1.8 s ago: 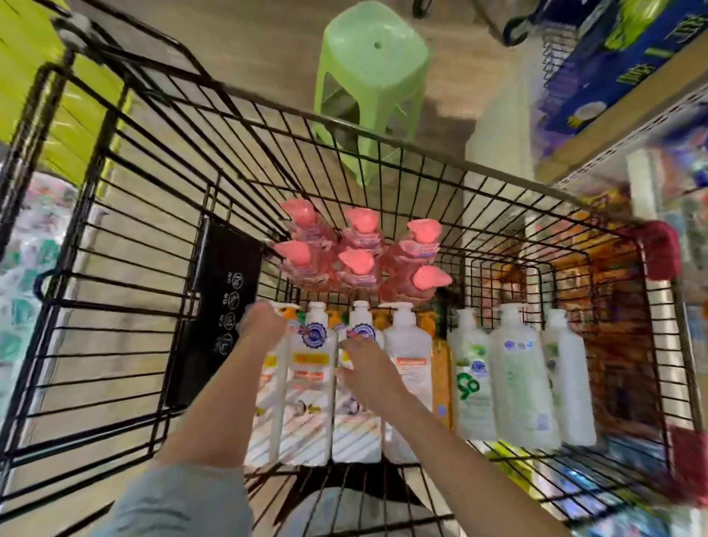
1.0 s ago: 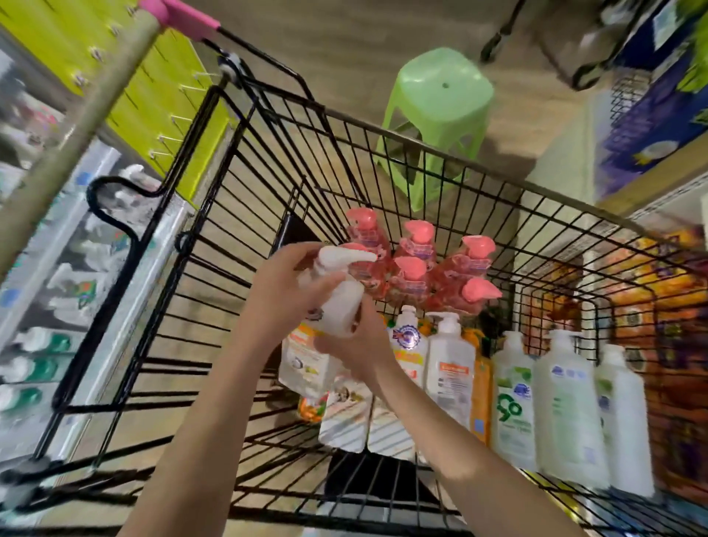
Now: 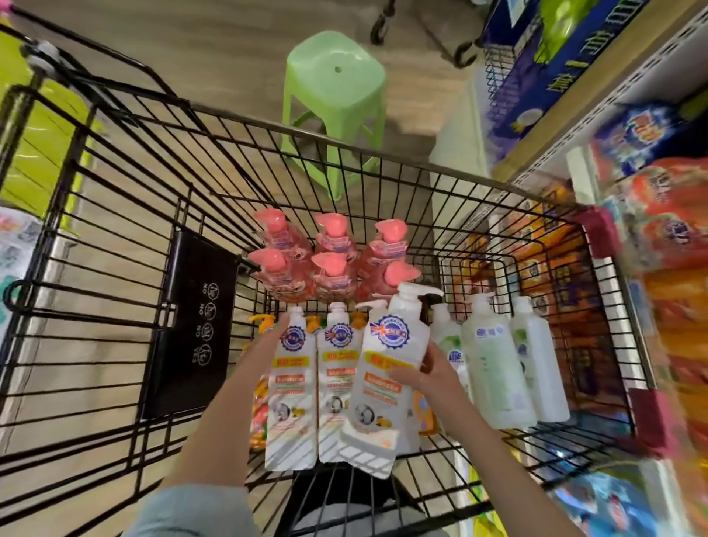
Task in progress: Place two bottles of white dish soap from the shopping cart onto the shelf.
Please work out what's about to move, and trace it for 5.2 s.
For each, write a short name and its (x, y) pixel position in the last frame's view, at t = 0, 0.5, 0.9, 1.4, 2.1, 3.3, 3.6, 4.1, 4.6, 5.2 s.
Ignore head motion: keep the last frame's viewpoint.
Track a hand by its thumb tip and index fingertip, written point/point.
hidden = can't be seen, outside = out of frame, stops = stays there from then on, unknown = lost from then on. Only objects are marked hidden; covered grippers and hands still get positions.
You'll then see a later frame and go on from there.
white pump bottle with orange label: (385, 382) (387, 385) (388, 396) (419, 423) outside hidden hidden hidden hidden hidden
white pump bottle with orange label: (292, 396) (291, 396) (294, 391) (285, 373) (556, 487) outside outside hidden hidden hidden
left hand: (292, 308)/(284, 324) (310, 330)/(293, 325) (304, 387)/(290, 336) (312, 381)/(274, 330) outside/(680, 426) outside outside unknown
right hand: (387, 375)/(396, 336) (388, 379)/(395, 341) (382, 381)/(396, 341) (396, 399)/(415, 359) outside outside unknown

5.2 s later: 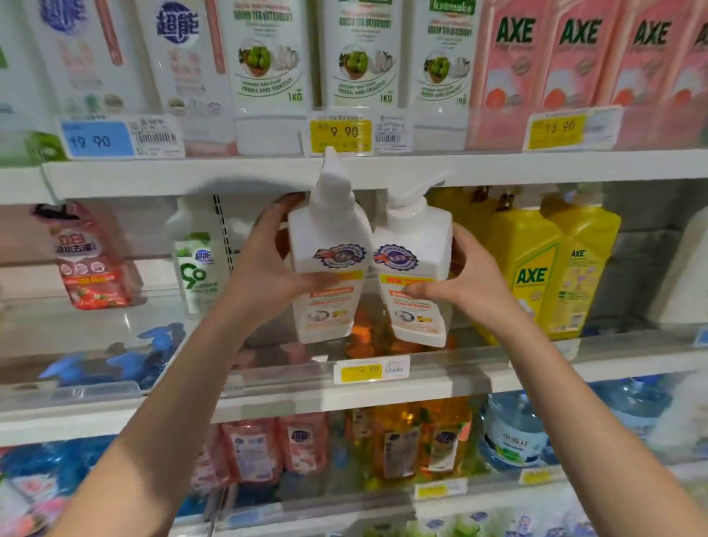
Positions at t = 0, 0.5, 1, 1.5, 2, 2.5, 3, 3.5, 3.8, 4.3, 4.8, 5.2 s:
white pump bottle with orange label: (414, 269) (393, 283) (393, 279) (390, 279) (386, 267) (384, 259) (383, 259) (377, 265) hidden hidden hidden hidden
white pump bottle with orange label: (329, 260) (315, 289) (324, 282) (336, 281) (337, 269) (338, 261) (337, 260) (335, 266) hidden hidden hidden hidden
left hand: (342, 283)/(306, 200) (329, 314)/(305, 229) (330, 268)/(309, 228) (341, 295)/(327, 272) (338, 288)/(324, 274) (339, 277)/(323, 263) (329, 294)/(316, 280) (191, 361)/(197, 347) outside unknown
right hand: (404, 289)/(427, 225) (387, 295)/(402, 246) (392, 280)/(396, 250) (383, 302)/(393, 271) (383, 286)/(391, 264) (382, 275)/(392, 265) (385, 293)/(395, 286) (265, 324)/(260, 322) outside outside unknown

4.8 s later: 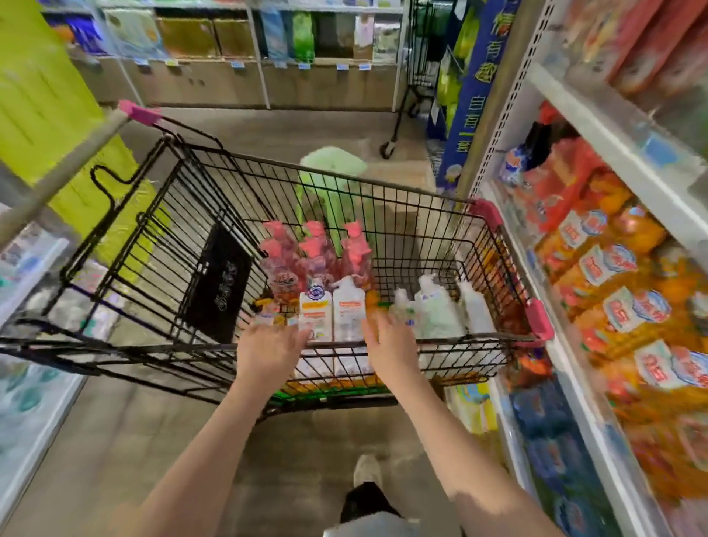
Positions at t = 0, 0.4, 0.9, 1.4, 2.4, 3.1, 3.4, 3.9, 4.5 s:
white pump bottle with orange label: (315, 321) (315, 321) (315, 331) (317, 335) (307, 316) (284, 226) (341, 206) (503, 344) outside
white pump bottle with orange label: (350, 319) (350, 319) (353, 332) (353, 333) (349, 316) (390, 247) (442, 235) (600, 471) outside
left hand: (304, 322)/(295, 327) (304, 320)/(297, 314) (325, 311)/(315, 311) (323, 303)/(317, 310) (314, 307)/(310, 290) (301, 232)/(274, 205) (362, 216)/(335, 169) (519, 389)/(538, 290) outside
right hand: (366, 320)/(370, 322) (340, 321)/(341, 320) (325, 310)/(361, 314) (338, 304)/(347, 308) (335, 300)/(347, 286) (366, 245)/(400, 222) (415, 238)/(462, 200) (554, 444)/outside unknown

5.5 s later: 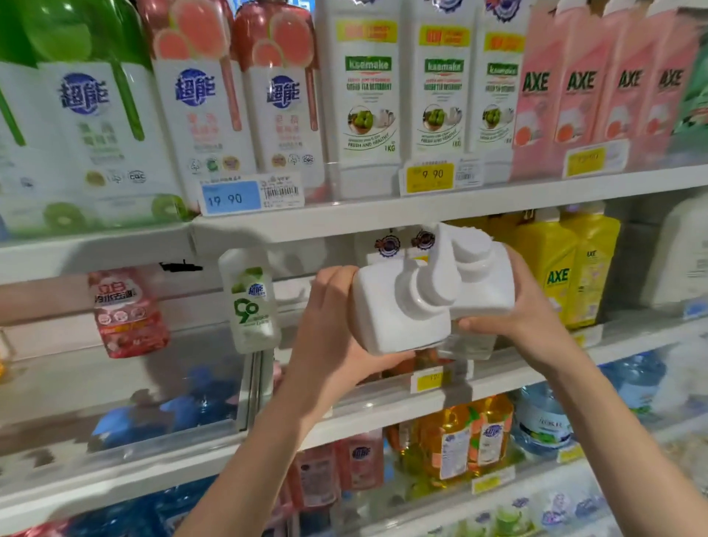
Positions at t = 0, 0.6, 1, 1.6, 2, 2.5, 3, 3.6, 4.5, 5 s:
white pump bottle with orange label: (476, 288) (461, 297) (458, 295) (455, 294) (450, 292) (447, 289) (445, 296) hidden hidden hidden
left hand: (417, 350)/(370, 273) (414, 322)/(374, 286) (407, 299)/(388, 284) (411, 321)/(389, 305) (406, 325)/(382, 311) (390, 342)/(382, 324) (302, 380)/(305, 384) unknown
right hand: (461, 328)/(475, 246) (456, 319)/(457, 258) (448, 294)/(445, 261) (445, 307)/(448, 290) (443, 298)/(450, 287) (441, 315)/(454, 306) (370, 359)/(366, 354) outside outside outside

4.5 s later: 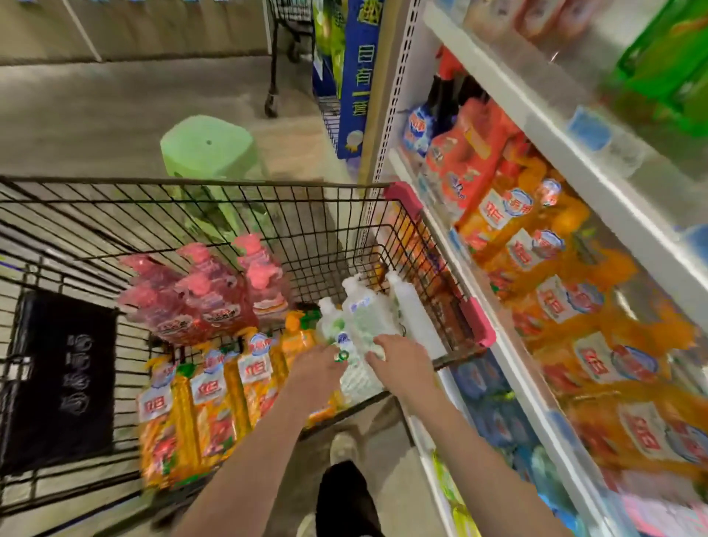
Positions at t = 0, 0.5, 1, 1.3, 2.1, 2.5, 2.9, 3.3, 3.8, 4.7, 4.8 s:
translucent pump bottle with green label: (334, 338) (334, 338) (341, 341) (344, 338) (339, 324) (308, 309) (303, 300) (311, 247) (661, 363) hidden hidden
translucent pump bottle with green label: (371, 323) (371, 323) (373, 332) (378, 331) (382, 324) (357, 334) (360, 317) (395, 287) (635, 360) hidden hidden
left hand: (345, 358)/(336, 351) (336, 325)/(326, 316) (344, 321)/(342, 318) (345, 327)/(332, 317) (343, 335)/(333, 323) (317, 322)/(306, 296) (312, 317)/(300, 288) (323, 280)/(307, 238) (500, 336)/(522, 188) unknown
right hand: (367, 349)/(374, 341) (351, 334)/(376, 324) (362, 330)/(379, 319) (368, 328)/(375, 317) (371, 324)/(382, 312) (346, 338)/(358, 321) (350, 324)/(361, 308) (379, 300)/(411, 277) (558, 379)/(684, 337) unknown

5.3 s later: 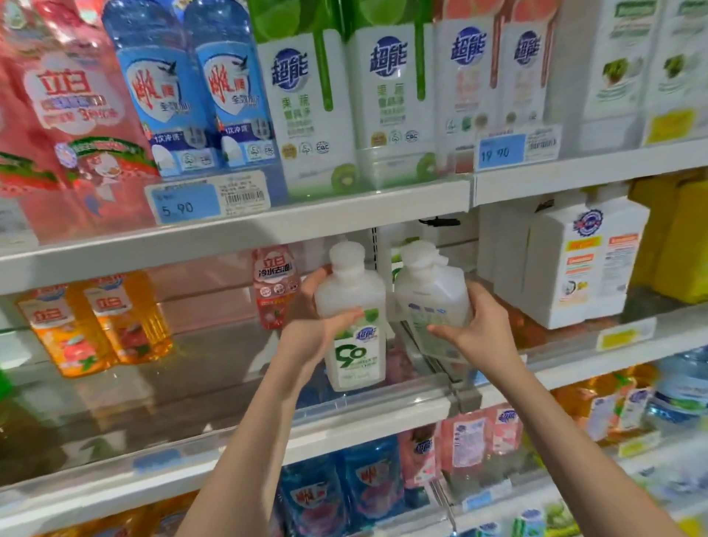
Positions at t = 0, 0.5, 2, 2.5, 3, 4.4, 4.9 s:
translucent pump bottle with green label: (353, 321) (375, 305) (389, 294) (389, 284) (388, 283) hidden hidden
translucent pump bottle with green label: (433, 304) (447, 290) (440, 280) (440, 273) (440, 272) hidden hidden
left hand: (362, 311)/(335, 270) (379, 274)/(356, 251) (394, 316)/(377, 295) (392, 308)/(374, 289) (390, 312)/(371, 295) outside outside
right hand: (427, 327)/(448, 284) (431, 290)/(463, 271) (420, 305)/(455, 281) (420, 302)/(454, 281) (427, 304)/(454, 287) outside outside

